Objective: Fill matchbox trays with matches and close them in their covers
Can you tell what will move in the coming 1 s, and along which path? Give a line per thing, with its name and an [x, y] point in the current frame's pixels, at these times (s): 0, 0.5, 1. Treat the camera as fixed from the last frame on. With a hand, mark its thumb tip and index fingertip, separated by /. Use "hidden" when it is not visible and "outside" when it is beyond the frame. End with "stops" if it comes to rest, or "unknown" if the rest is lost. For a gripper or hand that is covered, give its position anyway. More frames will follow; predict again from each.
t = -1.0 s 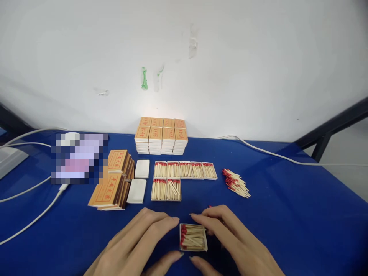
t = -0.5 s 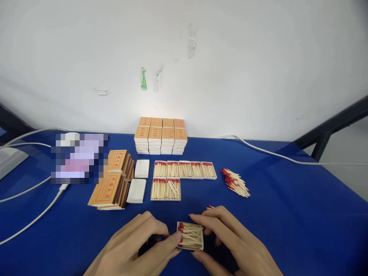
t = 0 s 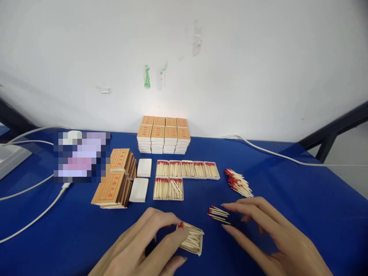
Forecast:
small bunch of red-tipped matches: [219, 215] [216, 221] [183, 234]
right hand: [225, 225]/[222, 209] [226, 222]/[217, 224] [195, 231]/[191, 244]

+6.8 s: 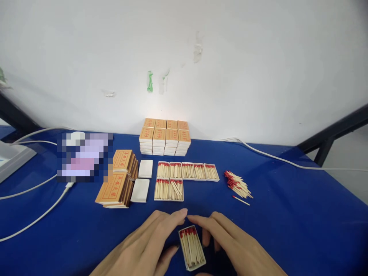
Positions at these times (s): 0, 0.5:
open matchbox tray with matches: [192, 248] [197, 231]
right hand: [200, 268]/[187, 221] [205, 244]/[194, 216]

